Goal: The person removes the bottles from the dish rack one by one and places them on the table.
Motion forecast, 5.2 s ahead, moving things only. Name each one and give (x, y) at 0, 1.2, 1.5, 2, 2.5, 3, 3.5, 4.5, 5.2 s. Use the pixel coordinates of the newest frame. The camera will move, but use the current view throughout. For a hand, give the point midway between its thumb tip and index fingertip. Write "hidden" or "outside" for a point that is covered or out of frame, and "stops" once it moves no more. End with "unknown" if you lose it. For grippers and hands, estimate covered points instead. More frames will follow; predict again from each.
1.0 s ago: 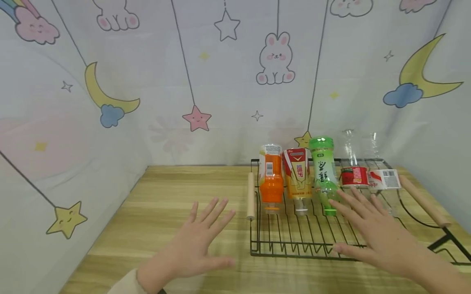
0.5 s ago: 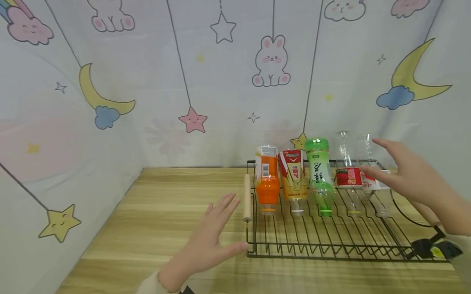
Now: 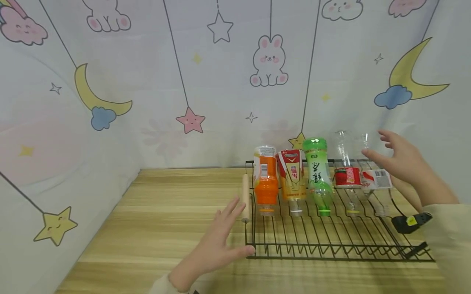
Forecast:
clear bottle with white and red label: (376, 177) (372, 177) (371, 176) (373, 174) (377, 169) (377, 161) (373, 155) (343, 161) (320, 170)
right hand: (364, 140) (370, 160) (370, 162) (373, 158) (378, 151) (377, 141) (366, 136) (325, 154) (303, 168)

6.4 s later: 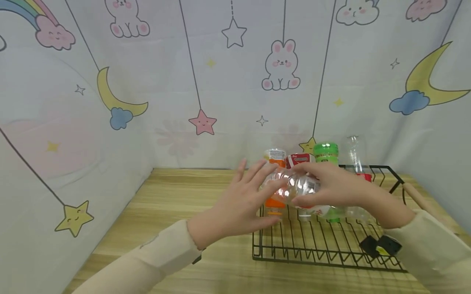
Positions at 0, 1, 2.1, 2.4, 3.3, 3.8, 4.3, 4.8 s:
clear bottle with white and red label: (303, 189) (296, 193) (292, 194) (291, 194) (266, 182) (237, 168) (213, 163) (184, 165)
left hand: (279, 198) (284, 200) (283, 196) (281, 195) (253, 182) (228, 172) (205, 168) (180, 169)
right hand: (285, 186) (276, 189) (272, 191) (271, 189) (293, 166) (317, 152) (338, 145) (351, 143)

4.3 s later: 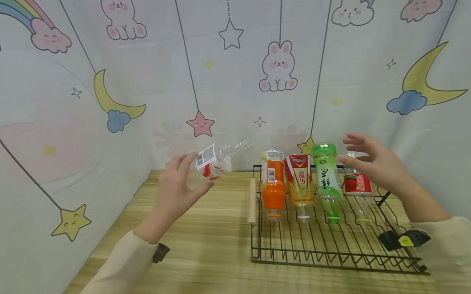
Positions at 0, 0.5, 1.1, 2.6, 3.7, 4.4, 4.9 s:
clear bottle with white and red label: (210, 164) (181, 167) (164, 173) (137, 184) hidden (135, 191) (133, 191)
clear bottle with red label and yellow neck ring: (358, 182) (358, 182) (358, 182) (358, 182) (356, 181) (357, 180) (362, 170)
left hand: (202, 169) (177, 171) (162, 175) (136, 185) unknown
right hand: (336, 145) (349, 144) (354, 149) (354, 165) (353, 171) (354, 172) (360, 163)

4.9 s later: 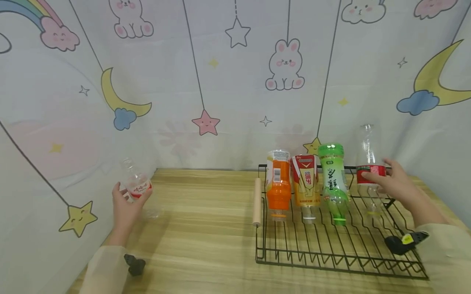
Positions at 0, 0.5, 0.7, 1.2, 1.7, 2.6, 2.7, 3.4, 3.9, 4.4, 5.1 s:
clear bottle with red label and yellow neck ring: (371, 171) (369, 162) (367, 161) (354, 165) (339, 175) (316, 194) (314, 196) (301, 211) (295, 219) (291, 224) (287, 226)
left hand: (131, 184) (121, 170) (124, 166) (150, 162) (189, 167) (235, 192) (238, 195) (259, 209) (268, 216) (270, 221) (270, 220)
right hand: (368, 164) (366, 154) (362, 152) (346, 155) (328, 166) (302, 189) (300, 191) (287, 204) (280, 212) (278, 216) (275, 217)

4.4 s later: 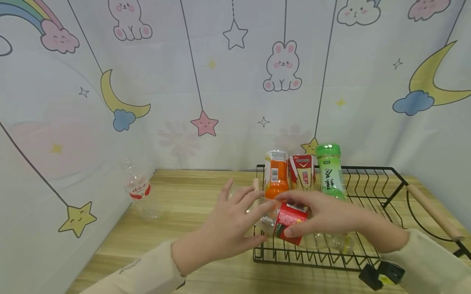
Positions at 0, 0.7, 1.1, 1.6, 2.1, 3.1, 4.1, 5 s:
clear bottle with red label and yellow neck ring: (287, 222) (284, 225) (282, 221) (267, 201) (242, 176) (209, 156) (184, 154) (175, 166)
left hand: (267, 220) (267, 219) (266, 215) (252, 198) (230, 179) (202, 159) (180, 159) (174, 168)
right hand: (275, 215) (272, 216) (274, 210) (287, 186) (314, 161) (329, 157) (336, 163) (331, 170)

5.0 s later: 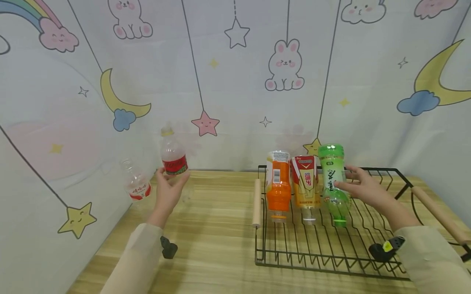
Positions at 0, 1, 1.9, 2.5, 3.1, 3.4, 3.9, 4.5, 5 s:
clear bottle with red label and yellow neck ring: (175, 167) (176, 175) stops
green tea bottle: (335, 185) (335, 184) (335, 184) (336, 183) (342, 172) (341, 171) (333, 175) (320, 191) (311, 209)
left hand: (174, 168) (174, 178) (173, 180) (172, 180) (169, 176) (169, 174) (183, 169) (217, 181) (241, 199)
right hand: (334, 171) (332, 178) (331, 180) (334, 178) (341, 167) (341, 165) (334, 169) (320, 181) (307, 196)

